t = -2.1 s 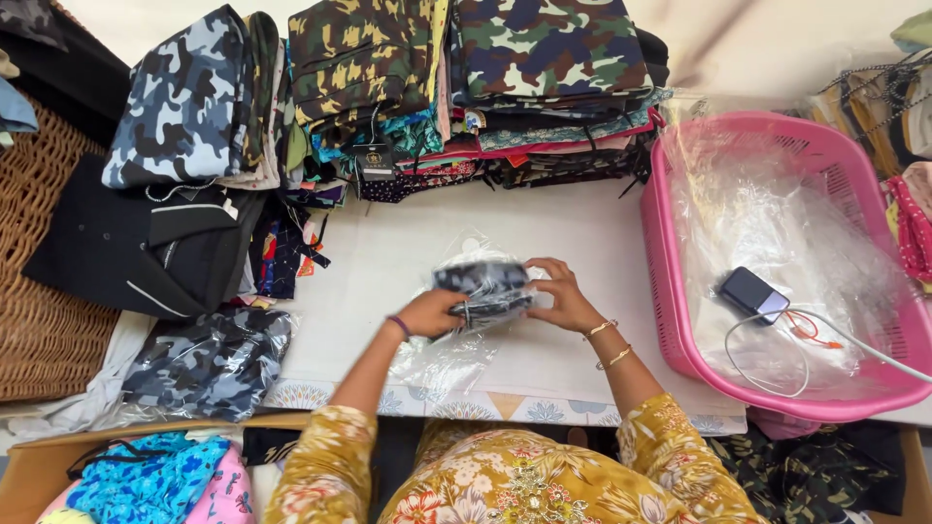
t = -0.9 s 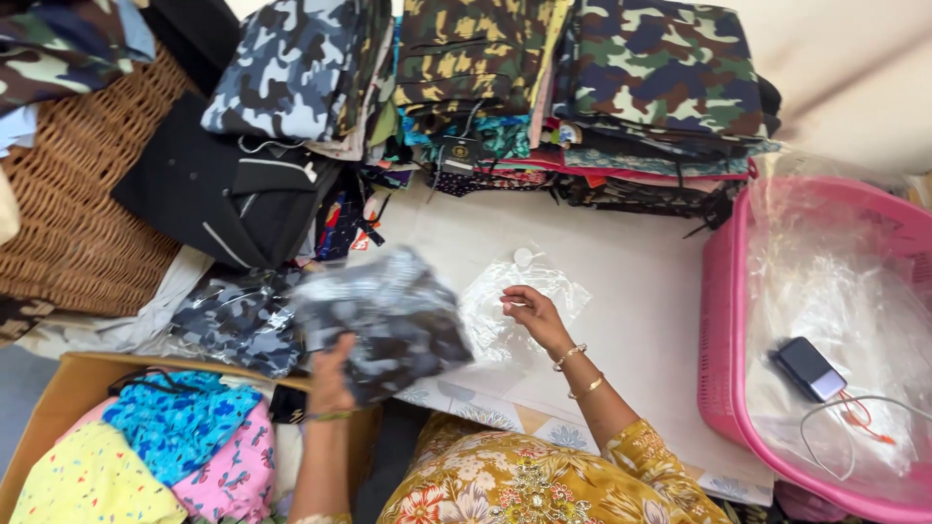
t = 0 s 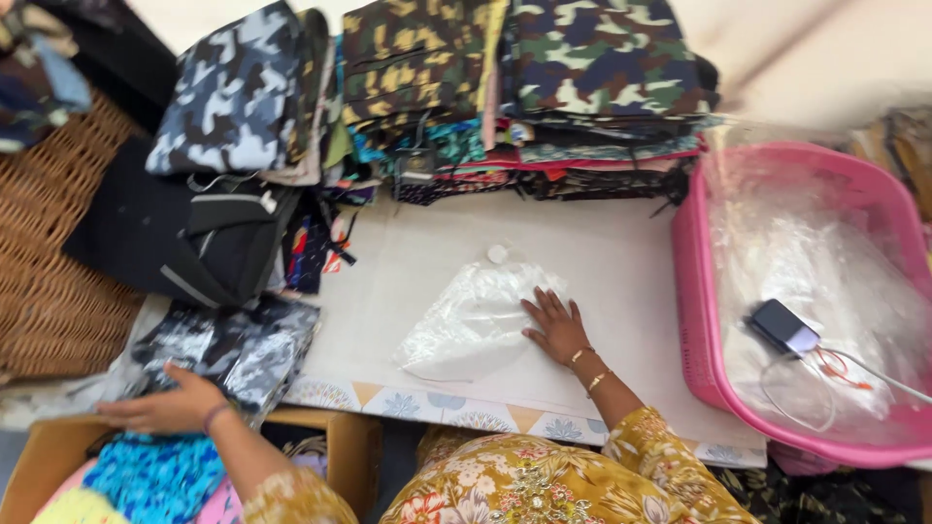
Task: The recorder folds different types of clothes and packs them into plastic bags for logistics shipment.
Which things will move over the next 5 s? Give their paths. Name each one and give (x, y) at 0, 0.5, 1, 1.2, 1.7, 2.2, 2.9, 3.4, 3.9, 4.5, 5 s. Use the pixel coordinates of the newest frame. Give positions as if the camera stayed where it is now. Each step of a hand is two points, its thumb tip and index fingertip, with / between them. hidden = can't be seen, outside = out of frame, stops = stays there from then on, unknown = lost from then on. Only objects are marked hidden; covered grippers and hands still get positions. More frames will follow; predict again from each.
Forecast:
clear plastic bag with round sticker: (478, 313) (526, 283) (404, 269) (380, 281) (374, 286) stops
clear plastic packing bag: hidden (784, 211) (813, 202) (648, 267) (510, 316) (507, 277) stops
green, brown and navy camouflage garment: (600, 55) (600, 55) (600, 55) (600, 55) (600, 55) (597, 48) (445, 267) (498, 311) (506, 319) (509, 319) (536, 314)
left hand: (175, 361)/(103, 403) (495, 362)/(489, 321) (446, 336)/(408, 304) (418, 340)/(378, 310) (478, 385)/(476, 345) (479, 386)/(476, 340) (460, 231)/(486, 214) (491, 313)/(488, 285) (458, 308)/(458, 315) (469, 325)/(450, 315) (519, 370)/(543, 335)
right hand: (525, 332)/(524, 300) (726, 230)/(767, 221) (758, 234)/(764, 227) (608, 300)/(588, 299) (535, 217)/(535, 182) (558, 63)/(569, 65) (476, 325)/(455, 313) (569, 290)/(536, 289) (530, 331)/(559, 293) (557, 302)/(570, 296) (601, 291)/(557, 296)

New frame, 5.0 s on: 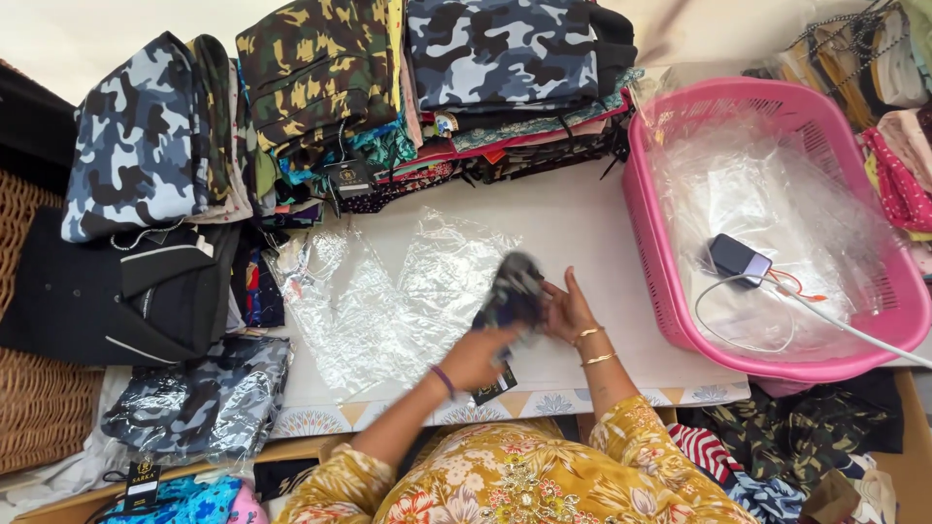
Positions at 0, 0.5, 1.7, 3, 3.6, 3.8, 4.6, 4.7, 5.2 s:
clear plastic packing bag: (451, 284) (451, 284) (451, 284) (432, 300) (438, 263) (448, 249) (490, 245) (472, 250) (446, 254)
green, brown and navy camouflage garment: (510, 303) (516, 337) (468, 311) (500, 318) (567, 313) (516, 348) (532, 330) (527, 327) (479, 312)
left hand: (502, 364)/(519, 324) (497, 348)/(473, 306) (455, 335)/(417, 318) (481, 371)/(490, 346) (488, 306)/(484, 309) (488, 311)/(485, 295) (501, 297)/(501, 295) (508, 305)/(507, 302) (489, 322)/(490, 313)
right hand: (569, 266)/(527, 280) (526, 286)/(527, 270) (480, 295)/(511, 254) (496, 327)/(497, 288) (557, 313)/(560, 281) (518, 363)/(512, 320) (527, 351)/(521, 304) (523, 348)/(520, 303) (484, 335)/(486, 288)

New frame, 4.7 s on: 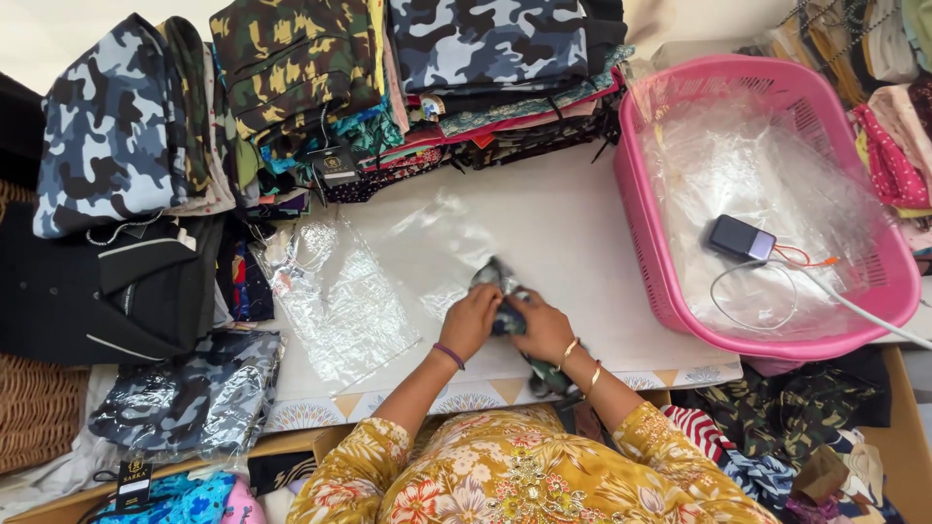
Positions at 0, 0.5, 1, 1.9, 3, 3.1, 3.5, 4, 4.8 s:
clear plastic packing bag: (444, 255) (433, 265) (438, 275) (430, 280) (458, 264) (457, 262) (487, 301) (418, 326) (193, 416)
green, brown and navy camouflage garment: (517, 320) (467, 307) (442, 277) (430, 276) (458, 265) (457, 262) (487, 301) (417, 327) (191, 416)
left hand: (496, 300)/(495, 296) (477, 317)/(478, 308) (470, 332)/(477, 315) (463, 405)/(455, 349) (476, 305)/(482, 271) (474, 300)/(469, 267) (442, 296)/(436, 290) (370, 347)/(367, 330) (128, 398)/(71, 392)
right hand: (513, 341)/(509, 296) (474, 329)/(474, 282) (476, 347)/(467, 329) (509, 307)/(493, 296) (515, 272)/(520, 280) (532, 258)/(528, 252) (541, 268)/(553, 245) (534, 286)/(548, 249) (536, 278)/(532, 266)

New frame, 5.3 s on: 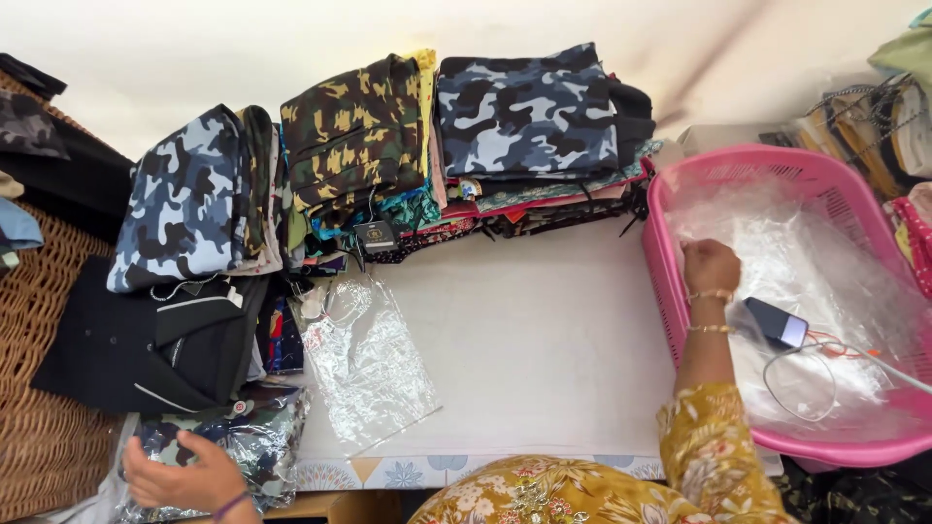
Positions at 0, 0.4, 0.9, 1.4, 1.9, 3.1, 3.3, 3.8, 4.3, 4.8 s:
large clear plastic bag: (721, 240) (735, 227) (556, 321) (512, 301) stops
blue camouflage pants: (526, 115) (526, 115) (526, 115) (526, 115) (526, 95) (417, 356) (478, 307) (476, 310) (418, 319) (499, 328)
left hand: (184, 438)/(140, 441) (423, 371)/(407, 352) (470, 346)/(455, 331) (431, 367)/(410, 352) (447, 373)/(437, 355) (440, 336)/(431, 307) (504, 341)/(503, 313) (473, 352)/(446, 321) (327, 358)/(332, 353) (404, 354)/(379, 340)
right hand: (684, 242)/(693, 248) (676, 226)/(737, 209) (547, 366)/(539, 366) (515, 173)/(520, 144) (499, 142)/(490, 116) (505, 369)/(477, 327) (595, 297)/(546, 290) (494, 317)/(474, 304) (525, 278)/(522, 276) (612, 301)/(595, 273)

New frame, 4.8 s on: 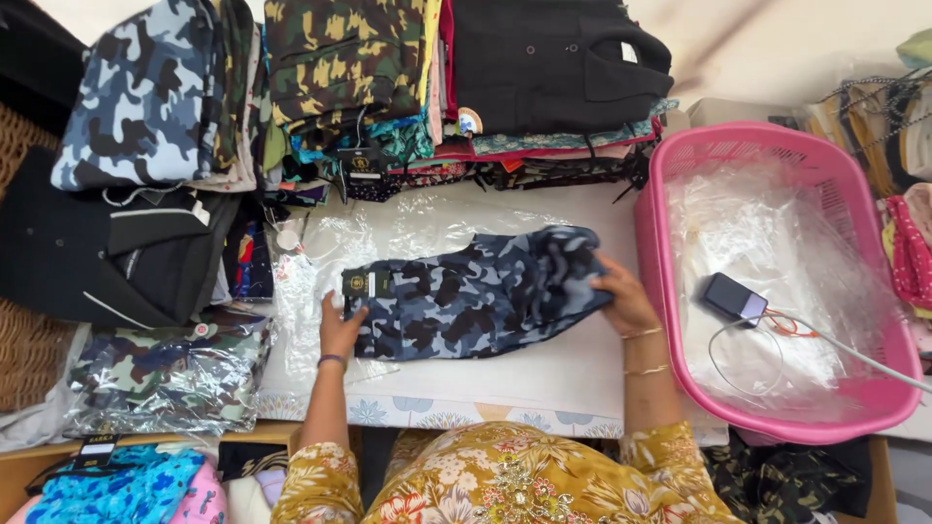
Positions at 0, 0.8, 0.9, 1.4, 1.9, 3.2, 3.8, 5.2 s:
clear plastic bag with round sticker: (323, 298) (323, 298) (323, 298) (323, 298) (323, 298) (323, 298) (323, 298) (342, 287)
blue camouflage pants: (469, 295) (415, 303) (416, 305) (440, 261) (473, 313) (490, 345) (499, 311) (542, 322)
left hand: (367, 310)/(342, 292) (366, 306)/(337, 297) (370, 310)/(364, 311) (474, 328)/(475, 289) (442, 324)/(431, 323) (500, 396)/(503, 347) (474, 309)/(474, 307) (369, 343)/(359, 327)
right hand: (590, 281)/(576, 250) (473, 331)/(493, 300) (473, 328)/(491, 301) (564, 278)/(531, 282) (507, 306)/(530, 279) (527, 353)/(537, 321) (544, 305)/(540, 298) (540, 320)/(541, 326)

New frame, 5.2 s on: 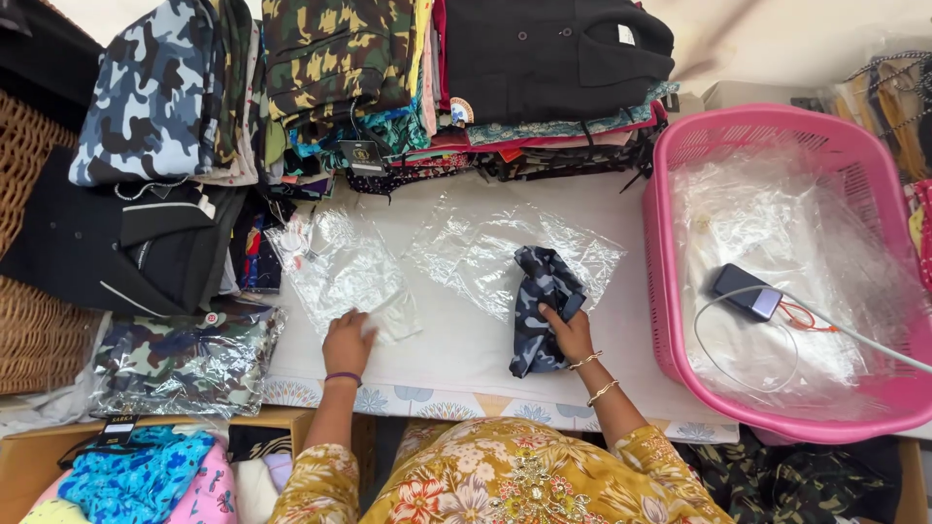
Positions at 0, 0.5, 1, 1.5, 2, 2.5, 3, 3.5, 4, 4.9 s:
clear plastic bag with round sticker: (342, 274) (410, 280) (425, 271) (448, 269) (450, 263) (444, 265) (442, 258) (443, 273) (433, 264) (433, 265)
blue camouflage pants: (543, 309) (530, 308) (500, 344) (521, 334) (516, 316) (507, 315) (501, 317) (483, 302) (440, 267) (416, 249)
left hand: (374, 329)/(365, 314) (456, 319)/(470, 287) (468, 292)/(473, 288) (491, 302)/(494, 290) (501, 312)/(504, 299) (498, 314)/(502, 294) (497, 317)/(503, 293) (489, 315)/(494, 288) (475, 311)/(479, 289) (462, 293)/(458, 254)
right hand: (542, 307)/(545, 313) (534, 327)/(553, 298) (511, 369)/(501, 341) (509, 327)/(529, 322) (512, 365)/(503, 328) (536, 345)/(557, 315) (528, 345)/(544, 324) (511, 326)/(506, 314) (480, 295)/(471, 292) (522, 261)/(511, 262)

